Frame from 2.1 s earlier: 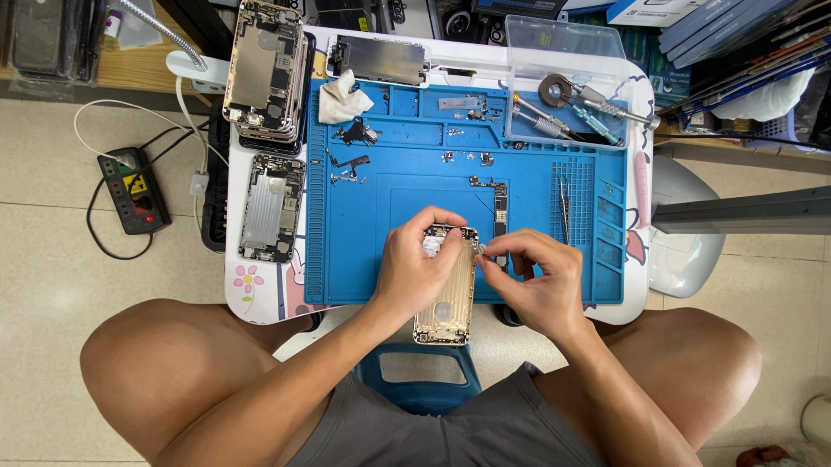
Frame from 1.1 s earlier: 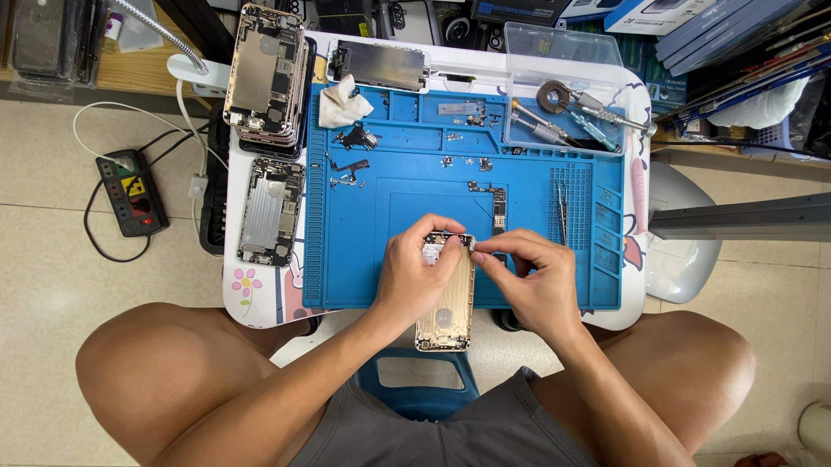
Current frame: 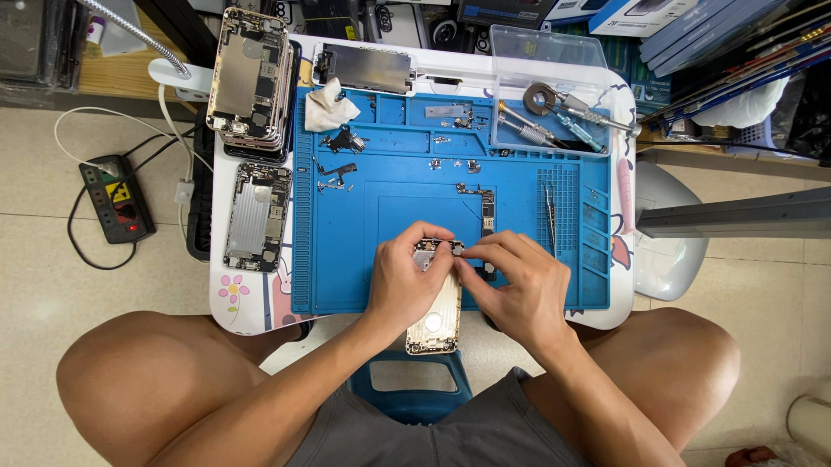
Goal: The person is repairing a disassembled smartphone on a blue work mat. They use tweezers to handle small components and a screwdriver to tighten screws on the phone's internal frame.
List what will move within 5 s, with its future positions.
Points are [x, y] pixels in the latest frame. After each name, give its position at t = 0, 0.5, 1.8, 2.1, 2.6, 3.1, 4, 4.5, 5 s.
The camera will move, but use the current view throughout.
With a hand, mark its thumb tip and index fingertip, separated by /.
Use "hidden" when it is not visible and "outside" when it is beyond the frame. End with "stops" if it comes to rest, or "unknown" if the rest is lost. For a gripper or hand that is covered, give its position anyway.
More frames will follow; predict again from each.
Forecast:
left hand: [445, 251]/[455, 244] [445, 251]/[455, 244] [445, 251]/[457, 242] [443, 249]/[455, 240] [455, 256]/[461, 238] [461, 258]/[468, 241] [454, 257]/[466, 242] [450, 249]/[459, 235] [443, 258]/[456, 242]
right hand: [462, 253]/[462, 255] [466, 257]/[460, 256] [463, 253]/[456, 252] [463, 251]/[453, 244] [469, 251]/[458, 230] [475, 256]/[466, 239] [472, 259]/[463, 243] [473, 250]/[455, 241] [467, 252]/[449, 245]

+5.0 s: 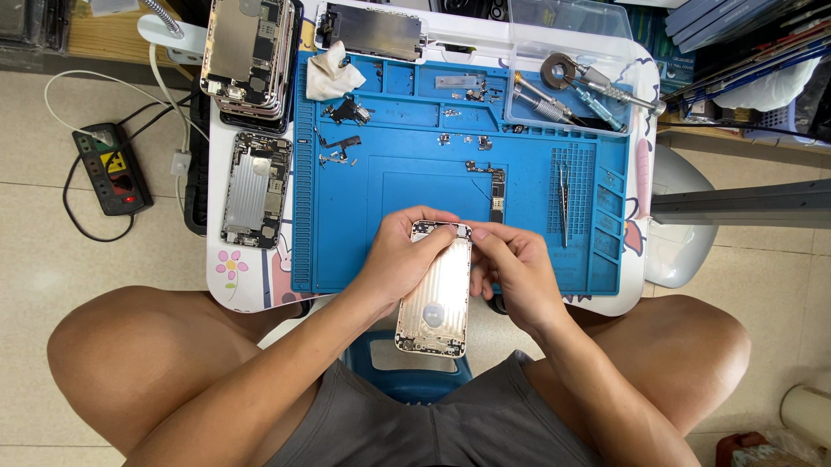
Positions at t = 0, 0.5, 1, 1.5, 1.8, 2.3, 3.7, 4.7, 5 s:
gold phone rear housing: [436, 288] [438, 289] [436, 286] [444, 286] [449, 283] [437, 287] [431, 197] [427, 207] [427, 207]
light blue precision screwdriver: [596, 106] [596, 106] [596, 106] [596, 106] [596, 106] [596, 106] [596, 106] [596, 105] [629, 112]
left hand: [451, 240]/[464, 224] [459, 254]/[471, 234] [464, 253]/[473, 234] [469, 252]/[476, 234] [473, 247]/[478, 232] [470, 266]/[478, 243] [457, 233]/[469, 224] [449, 233]/[463, 228] [443, 233]/[460, 227]
right hand: [475, 235]/[456, 227] [474, 239]/[462, 244] [479, 241]/[464, 240] [483, 242]/[468, 230] [487, 241]/[472, 233] [482, 250]/[471, 258] [630, 152]/[625, 152] [605, 121]/[608, 115] [634, 123]/[644, 118]

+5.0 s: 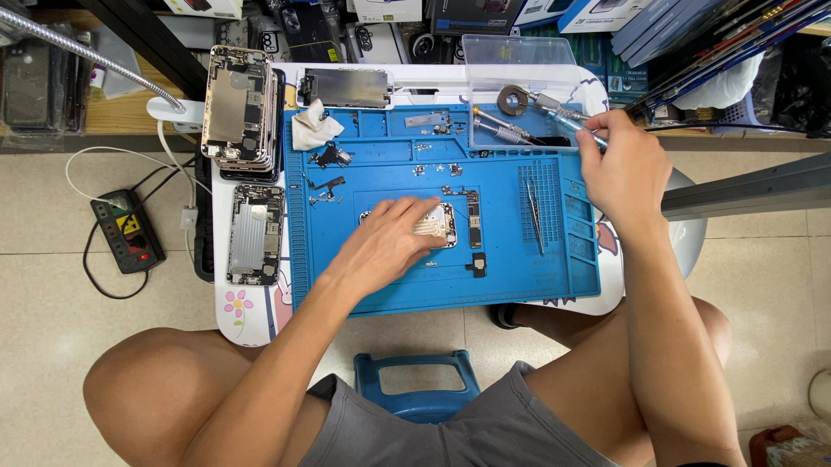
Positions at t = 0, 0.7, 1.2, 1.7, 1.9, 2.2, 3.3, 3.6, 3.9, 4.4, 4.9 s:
light blue precision screwdriver: [575, 127] [549, 206] [540, 201] [570, 200] [575, 199] [573, 203] [545, 187] [543, 188] [524, 199] [517, 201] [511, 198]
left hand: [427, 252]/[441, 245] [427, 256]/[441, 251] [426, 253]/[446, 243] [311, 229]/[313, 234] [317, 229]/[310, 242] [291, 237]/[304, 246] [448, 207]/[458, 209] [439, 198]/[455, 207] [445, 199]/[464, 210] stops
right hand: [584, 136]/[592, 130] [537, 211]/[542, 203] [522, 204]/[524, 204] [551, 190]/[547, 193] [556, 189]/[551, 190] [553, 192]/[547, 195] [542, 176]/[524, 181] [529, 178]/[517, 185] [496, 195]/[498, 195] [491, 196]/[492, 196] [488, 195]/[489, 195]

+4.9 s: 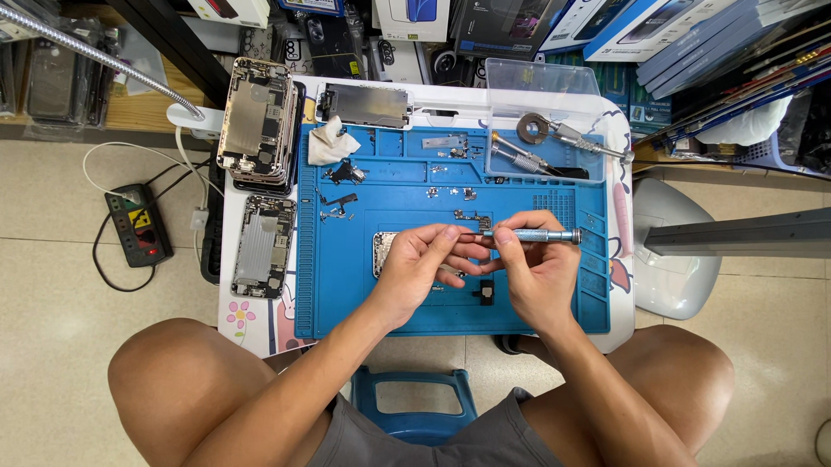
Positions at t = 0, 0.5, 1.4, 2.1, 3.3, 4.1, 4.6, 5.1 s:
light blue precision screwdriver: [525, 235] [529, 239] [497, 264] [493, 266] [473, 263] [461, 262] stops
left hand: [458, 228]/[478, 236] [453, 278]/[452, 267] [462, 322]/[453, 273] [460, 321]/[454, 273] stops
right hand: [501, 229]/[502, 227] [503, 233]/[505, 235] [478, 260]/[480, 262] [475, 261]/[476, 263] [462, 258]/[469, 252] [458, 262]/[461, 262] [463, 264]/[464, 257] [468, 266]/[462, 258]

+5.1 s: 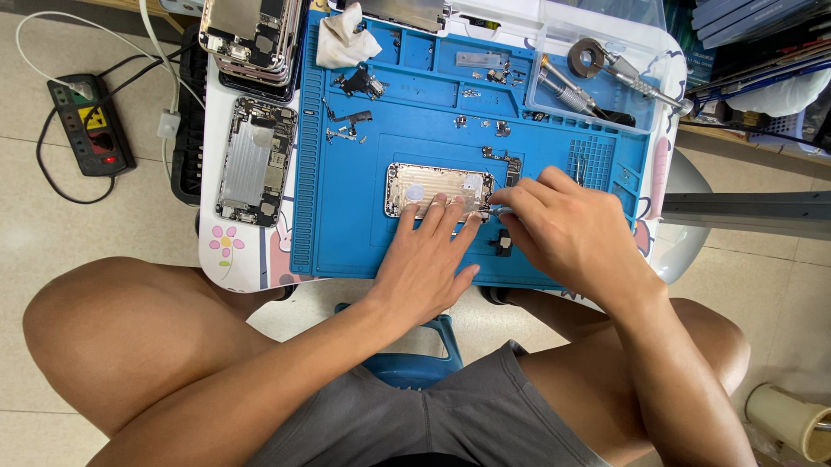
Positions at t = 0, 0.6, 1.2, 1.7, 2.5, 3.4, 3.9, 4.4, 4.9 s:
right hand: [507, 212]/[501, 202] [498, 210]/[508, 215] [503, 212]/[509, 208] [503, 213]/[505, 217] [500, 202]/[506, 209] [508, 208]/[510, 211] [513, 208]/[519, 219] [501, 208]/[506, 198] [507, 205]/[509, 207]

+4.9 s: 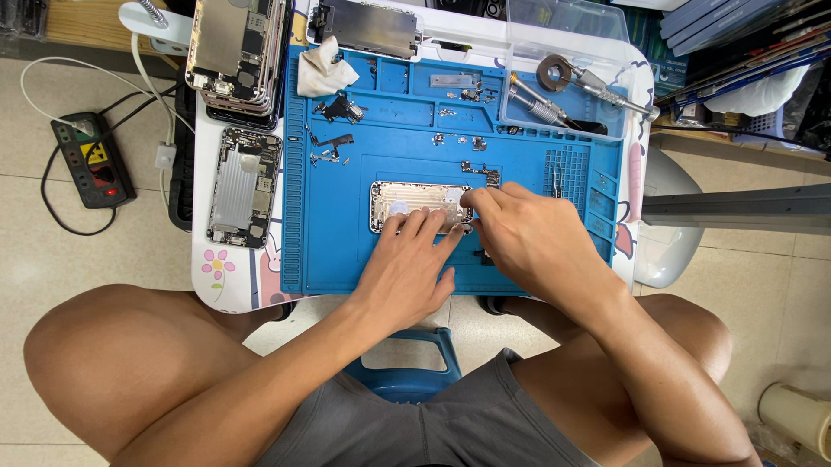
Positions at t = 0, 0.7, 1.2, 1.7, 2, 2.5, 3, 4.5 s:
light blue precision screwdriver: hidden hidden hidden [493, 228] [550, 222] [567, 222] [565, 221] [612, 199]
left hand: [448, 272]/[459, 232] [449, 272]/[460, 230] [447, 268]/[454, 229] [447, 246]/[453, 225] [447, 249]/[458, 228] [447, 254]/[456, 233] [446, 260]/[456, 236] [357, 244]/[351, 248]
right hand: [480, 216]/[483, 217] [480, 214]/[483, 221] [478, 215]/[481, 219] [483, 227]/[485, 214] [534, 213]/[537, 203] [557, 211]/[563, 202] [555, 210]/[561, 200] [607, 182]/[606, 193]

